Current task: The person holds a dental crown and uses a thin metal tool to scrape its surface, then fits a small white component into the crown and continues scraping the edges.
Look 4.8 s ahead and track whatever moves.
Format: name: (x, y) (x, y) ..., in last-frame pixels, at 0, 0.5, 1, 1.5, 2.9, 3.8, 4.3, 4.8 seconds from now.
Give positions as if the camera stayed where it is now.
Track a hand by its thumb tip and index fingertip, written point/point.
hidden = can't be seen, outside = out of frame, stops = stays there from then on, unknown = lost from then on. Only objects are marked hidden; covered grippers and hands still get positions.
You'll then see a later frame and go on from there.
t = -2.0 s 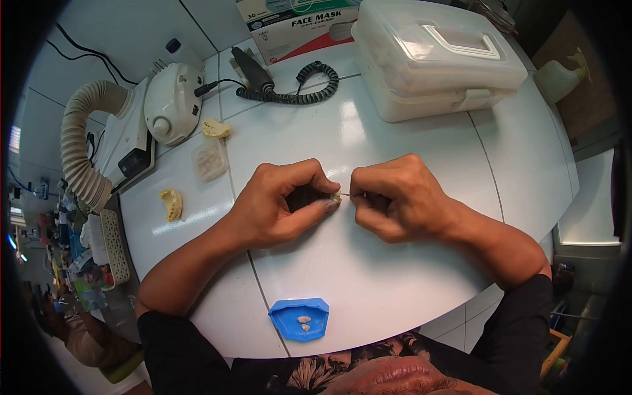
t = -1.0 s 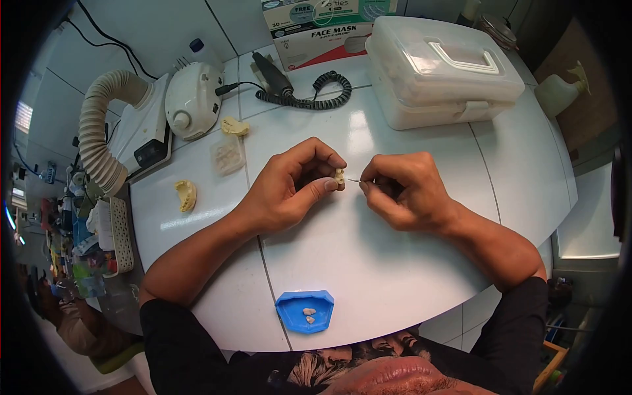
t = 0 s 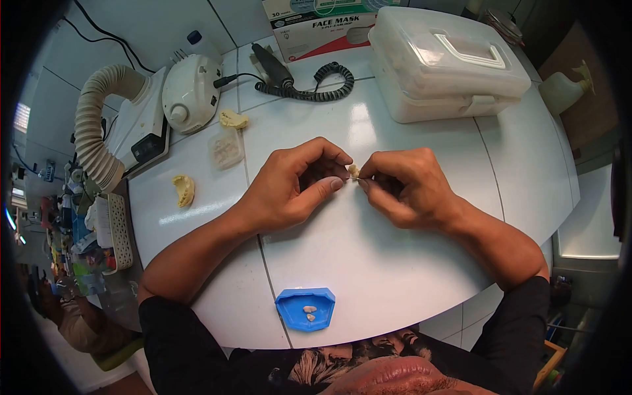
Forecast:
small ivory dental crown: (354, 172) (356, 169) (346, 164) hidden (329, 155) (335, 162) (343, 170) (345, 172)
thin metal tool: (358, 179) (366, 143) (369, 142) (369, 145) (358, 153) (354, 162) (356, 170) (354, 169)
left hand: (336, 183)/(345, 166) (348, 181)/(352, 160) (338, 175)/(348, 164) (323, 174)/(335, 163) (330, 165)/(335, 146) (333, 171)/(331, 156) (337, 178)/(336, 165) (340, 180)/(341, 174)
right hand: (371, 185)/(372, 182) (377, 150)/(376, 157) (379, 151)/(380, 156) (379, 152)/(378, 156) (374, 166)/(371, 159) (371, 172)/(375, 169) (370, 180)/(372, 176) (361, 186)/(369, 182)

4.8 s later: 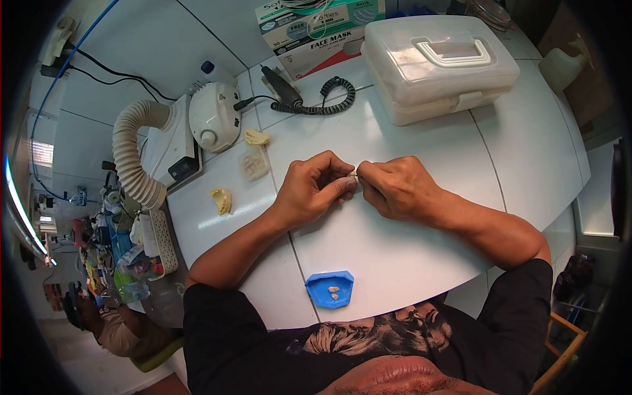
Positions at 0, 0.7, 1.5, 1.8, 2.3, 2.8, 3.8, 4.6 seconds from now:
left hand: (349, 182)/(350, 176) (345, 174)/(347, 164) (349, 178)/(347, 173) (348, 175)/(347, 169) (350, 176)/(347, 171) (351, 179)/(348, 175) (351, 179)/(349, 173) (343, 177)/(338, 166)
right hand: (367, 185)/(373, 182) (368, 180)/(375, 178) (368, 179)/(375, 177) (368, 182)/(375, 178) (370, 179)/(377, 178) (368, 182)/(374, 181) (368, 180)/(374, 179) (376, 172)/(375, 168)

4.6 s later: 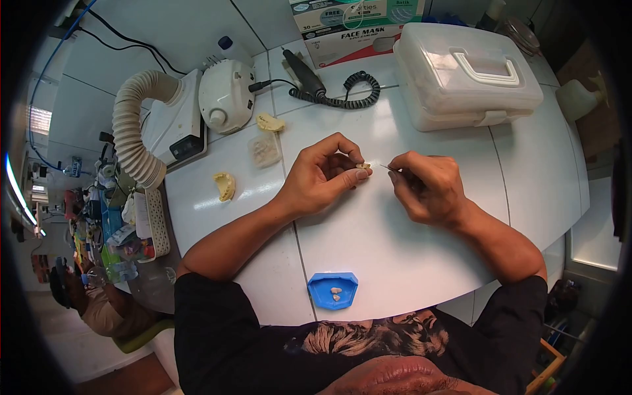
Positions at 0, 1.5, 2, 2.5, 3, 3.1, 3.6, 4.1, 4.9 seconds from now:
small ivory dental crown: (364, 166) (369, 171) (368, 172) (369, 171) (369, 173) (369, 173) (368, 173) (370, 176) (371, 178)
thin metal tool: (386, 168) (381, 174) (381, 173) (380, 174) (379, 176) stops
left hand: (361, 176)/(357, 164) (363, 181)/(359, 170) (363, 184)/(359, 173) (362, 177)/(363, 168) (366, 183)/(366, 172) (366, 183)/(368, 172) (366, 181)/(366, 170) (366, 181)/(366, 176) (368, 184)/(366, 178)
right hand: (396, 176)/(398, 172) (393, 181)/(394, 178) (393, 181)/(394, 178) (394, 180)/(393, 175) (392, 181)/(389, 176) (390, 182)/(387, 177) (392, 181)/(390, 176) (390, 181)/(386, 178) (391, 185)/(388, 183)

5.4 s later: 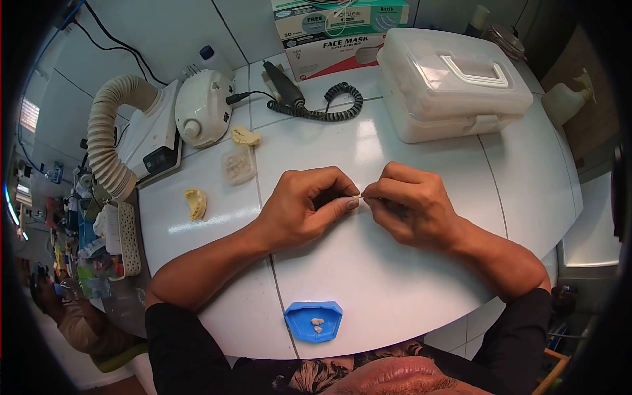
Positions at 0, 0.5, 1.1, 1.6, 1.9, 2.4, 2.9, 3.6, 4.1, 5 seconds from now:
left hand: (351, 205)/(351, 197) (350, 207)/(351, 198) (354, 208)/(354, 200) (352, 208)/(353, 201) (350, 209)/(352, 201) (351, 210)/(352, 204) (350, 211)/(351, 204) (341, 197)/(349, 191) (340, 198)/(350, 191) (348, 203)/(350, 186)
right hand: (377, 203)/(373, 199) (376, 207)/(373, 201) (378, 209)/(375, 205) (378, 211)/(372, 206) (377, 211)/(374, 207) (378, 212)/(377, 208) (379, 213)/(380, 211) (382, 196)/(381, 195) stops

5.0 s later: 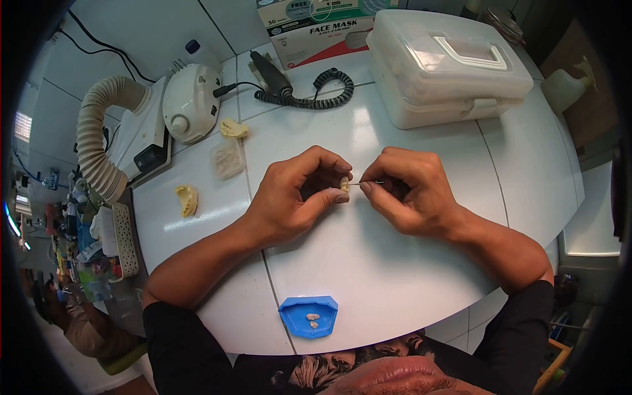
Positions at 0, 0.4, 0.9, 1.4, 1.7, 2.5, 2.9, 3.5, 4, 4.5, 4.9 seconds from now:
thin metal tool: (358, 184) (357, 187) (360, 182) (364, 172) (362, 184) (359, 185) (357, 189) stops
left hand: (339, 194)/(341, 176) (340, 194)/(349, 178) (335, 189)/(340, 171) (337, 194)/(339, 184) (338, 194)/(340, 178) (339, 191)/(339, 183) (339, 192)/(343, 184) (334, 198)/(341, 188) (335, 201)/(342, 191) (335, 202)/(342, 193) (331, 204)/(339, 195)

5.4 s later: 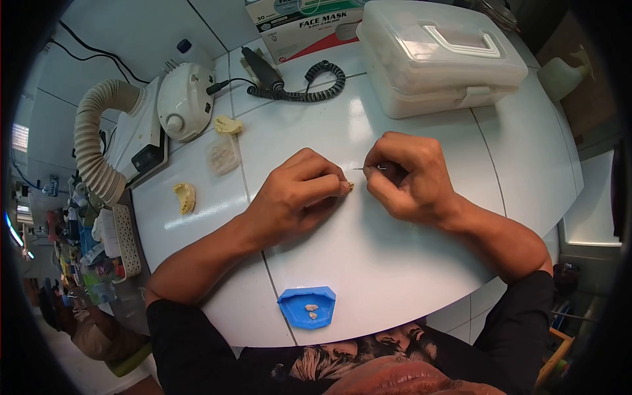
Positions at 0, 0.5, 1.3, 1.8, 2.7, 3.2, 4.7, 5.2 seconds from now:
small ivory dental crown: (350, 186) (343, 186) (333, 195) (334, 203) (335, 199) (336, 199) (341, 203) hidden
left hand: (337, 198)/(340, 192) (338, 198)/(363, 190) (320, 204)/(352, 180) (326, 206)/(350, 183) (325, 203)/(344, 183) (326, 203)/(344, 186) (328, 209)/(346, 196) (325, 208)/(353, 193)
right hand: (373, 173)/(375, 172) (374, 147)/(381, 141) (377, 147)/(385, 143) (372, 173)/(357, 164) (367, 178)/(355, 166) (369, 184)/(355, 172) (372, 197)/(363, 188) (379, 185)/(370, 183)

